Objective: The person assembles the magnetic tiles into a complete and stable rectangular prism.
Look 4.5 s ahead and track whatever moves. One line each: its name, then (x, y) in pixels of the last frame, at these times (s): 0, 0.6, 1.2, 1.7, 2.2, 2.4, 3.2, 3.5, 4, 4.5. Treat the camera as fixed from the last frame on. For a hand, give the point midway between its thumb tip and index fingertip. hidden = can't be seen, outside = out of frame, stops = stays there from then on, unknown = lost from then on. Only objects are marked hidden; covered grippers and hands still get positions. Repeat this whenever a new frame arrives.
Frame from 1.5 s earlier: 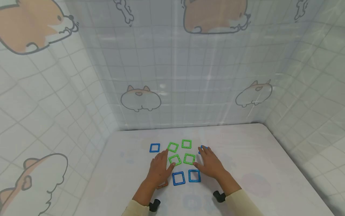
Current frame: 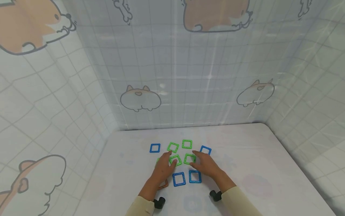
left hand: (169, 156) (169, 157) (167, 157) (168, 160) (170, 162) (170, 161) (171, 163) stops

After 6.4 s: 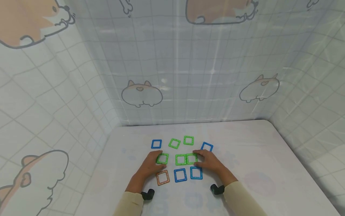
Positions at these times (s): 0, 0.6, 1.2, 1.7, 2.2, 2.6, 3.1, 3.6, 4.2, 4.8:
green square magnetic tile: (163, 158) (162, 159) (163, 158) (162, 158) (165, 157) (167, 155) (169, 153) (169, 153) stops
left hand: (159, 160) (158, 160) (159, 159) (160, 158) (163, 158) (163, 154) (166, 153) (165, 153) (166, 155) (168, 155)

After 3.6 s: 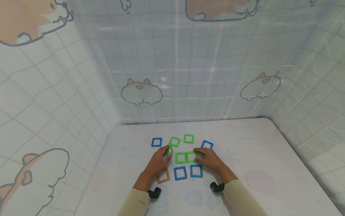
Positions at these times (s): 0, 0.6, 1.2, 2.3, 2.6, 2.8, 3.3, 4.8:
green square magnetic tile: (169, 151) (170, 152) (172, 153) (175, 154) stops
left hand: (166, 151) (166, 153) (168, 153) (171, 154) stops

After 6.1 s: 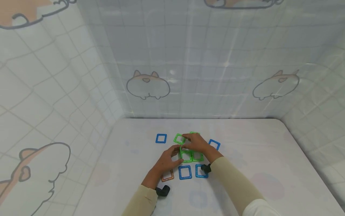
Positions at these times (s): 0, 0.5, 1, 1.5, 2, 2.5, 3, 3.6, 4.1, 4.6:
green square magnetic tile: (180, 139) (180, 138) (180, 138) (180, 137) (181, 138) (184, 140) (186, 141) (185, 141) (187, 141) (189, 144)
right hand: (177, 141) (176, 140) (177, 138) (177, 138) (178, 139) (181, 140) (185, 141) (184, 141) (186, 141) (188, 145)

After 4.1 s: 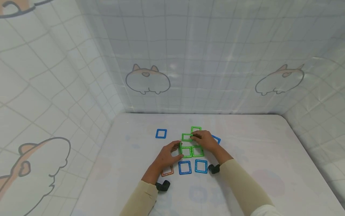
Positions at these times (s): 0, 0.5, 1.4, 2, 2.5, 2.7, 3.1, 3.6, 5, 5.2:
right hand: (186, 137) (188, 141) (186, 145) (186, 146) (185, 146) (185, 146) (185, 146) (185, 146) (190, 142) (192, 141)

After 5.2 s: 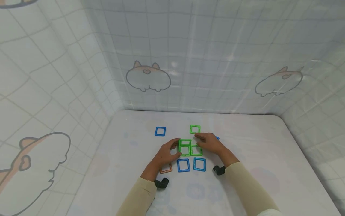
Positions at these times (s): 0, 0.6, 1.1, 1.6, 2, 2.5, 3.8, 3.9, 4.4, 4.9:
right hand: (191, 140) (197, 138) (199, 134) (197, 131) (195, 130) stops

